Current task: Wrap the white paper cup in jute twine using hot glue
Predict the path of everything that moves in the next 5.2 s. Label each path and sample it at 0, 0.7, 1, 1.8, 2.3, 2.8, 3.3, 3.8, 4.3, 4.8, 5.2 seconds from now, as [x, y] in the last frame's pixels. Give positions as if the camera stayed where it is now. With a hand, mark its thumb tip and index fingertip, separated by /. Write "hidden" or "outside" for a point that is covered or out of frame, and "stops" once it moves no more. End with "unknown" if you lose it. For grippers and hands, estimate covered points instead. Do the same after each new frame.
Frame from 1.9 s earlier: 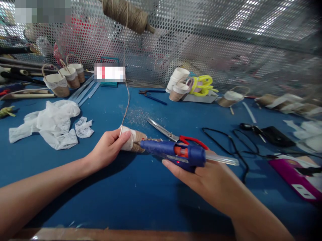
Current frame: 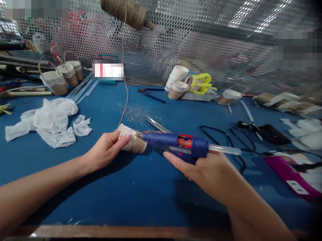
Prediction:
white paper cup partly wrapped in twine: [132, 141] [133, 141] [133, 141] [132, 138] [133, 140] [133, 140] [132, 141] [135, 144] [133, 147] [139, 154] [141, 155]
blue hot glue gun: hidden [181, 146] [180, 145] [176, 154] [181, 145] [180, 133] [180, 122] [177, 117] [180, 120] stops
strand of jute twine: [127, 94] [127, 94] [127, 94] [127, 94] [127, 94] [127, 94] [127, 94] [127, 94] [125, 99] [127, 115] [127, 115]
left hand: [129, 136]/[132, 145] [130, 138]/[129, 150] [130, 138]/[128, 150] [131, 132]/[138, 138] [130, 137]/[132, 145] [129, 137]/[126, 149] [128, 137]/[125, 148] [131, 144]/[127, 153] [133, 148]/[126, 157] [135, 144]/[134, 156] [137, 150]/[136, 161]

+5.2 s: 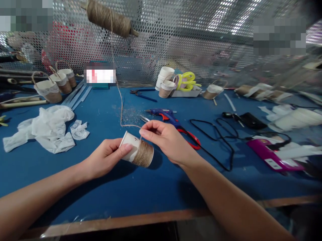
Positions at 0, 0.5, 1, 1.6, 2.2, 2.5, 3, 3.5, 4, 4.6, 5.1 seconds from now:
white paper cup partly wrapped in twine: [137, 150] [137, 148] [137, 149] [137, 146] [128, 140] [125, 138] [126, 138] stops
blue hot glue gun: [165, 115] [165, 115] [165, 115] [165, 115] [165, 115] [165, 115] [166, 113] [160, 120] [164, 131] [166, 135] [166, 139]
strand of jute twine: [122, 115] [122, 114] [121, 113] [122, 110] [120, 99] stops
left hand: [132, 146]/[133, 156] [130, 146]/[131, 158] [130, 146]/[132, 157] [129, 147]/[133, 155] [123, 125]/[131, 134] [124, 127]/[128, 133] [124, 130]/[130, 135] [124, 131]/[129, 138] [126, 132]/[129, 137] [126, 131]/[128, 138] [126, 129]/[129, 134]
right hand: [140, 131]/[141, 133] [140, 132]/[141, 136] [139, 132]/[141, 136] [142, 127]/[139, 131] [134, 140]/[133, 128] [155, 114]/[155, 114] [166, 120]/[170, 116] [154, 135]/[152, 136] [156, 143]/[162, 148] [160, 148]/[168, 157] [163, 152]/[169, 164]

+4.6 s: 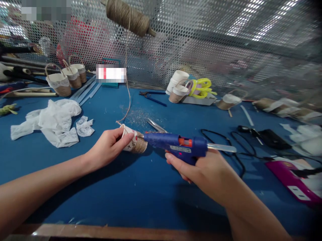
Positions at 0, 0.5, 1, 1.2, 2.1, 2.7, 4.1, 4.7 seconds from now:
blue hot glue gun: [179, 145] [179, 149] [178, 150] [178, 151] [173, 155] [174, 157] [179, 150] [179, 150]
right hand: [169, 157]/[176, 169] [171, 162]/[177, 177] [170, 162]/[180, 181] [170, 160]/[179, 177] [170, 161]/[168, 169] [171, 159]/[166, 166] [170, 160]/[179, 179] [171, 157]/[175, 174]

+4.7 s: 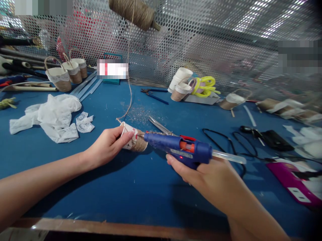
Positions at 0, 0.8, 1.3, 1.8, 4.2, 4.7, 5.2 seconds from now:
blue hot glue gun: [181, 148] [182, 147] [178, 143] [182, 145] [179, 142] [191, 110] [177, 117]
left hand: [132, 133]/[129, 143] [132, 134]/[132, 142] [132, 136]/[133, 142] [133, 136]/[133, 143] [134, 135]/[133, 143] [130, 130]/[134, 137] [133, 133]/[135, 140]
right hand: [173, 155]/[176, 172] [174, 157]/[174, 169] [176, 152]/[163, 155] [174, 156]/[175, 170] [169, 153]/[176, 165] [181, 114]/[182, 123] [170, 113]/[173, 119]

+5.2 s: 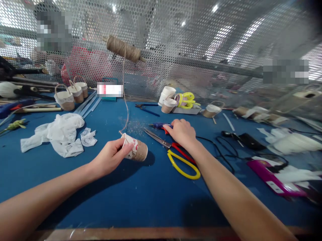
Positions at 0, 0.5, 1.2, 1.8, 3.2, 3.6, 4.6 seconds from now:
white paper cup partly wrapped in twine: [135, 149] [140, 159] [136, 157] [140, 162] [131, 143] [133, 144] [133, 144]
strand of jute twine: [127, 110] [129, 113] [135, 118] [134, 120] [129, 113] stops
left hand: [133, 143]/[134, 150] [139, 157]/[135, 166] [137, 143]/[138, 154] [139, 150]/[141, 159] [128, 134]/[133, 137] [131, 138]/[135, 138] [131, 140]/[136, 139]
right hand: [161, 124]/[164, 130] [127, 138]/[126, 147] [149, 136]/[149, 142] [145, 135]/[145, 142] [140, 144]/[141, 137] [140, 147]/[141, 136] [141, 148]/[141, 135]

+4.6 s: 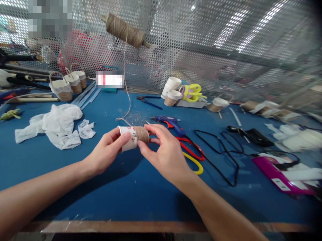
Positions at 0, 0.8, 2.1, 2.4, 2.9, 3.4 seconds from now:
white paper cup partly wrapped in twine: [133, 137] [132, 136] [140, 155] [141, 154] [134, 142] [129, 144]
strand of jute twine: [130, 103] [130, 103] [130, 114] [132, 113] [127, 103] [127, 103]
left hand: [131, 133]/[136, 132] [128, 127]/[135, 129] [137, 146]/[140, 155] [137, 148]/[141, 155] [132, 135]/[134, 142] [133, 135]/[132, 142]
right hand: [142, 142]/[142, 127] [145, 137]/[145, 124] [141, 139]/[141, 138] [140, 138]/[142, 139] [138, 148]/[136, 133] [161, 122]/[162, 119]

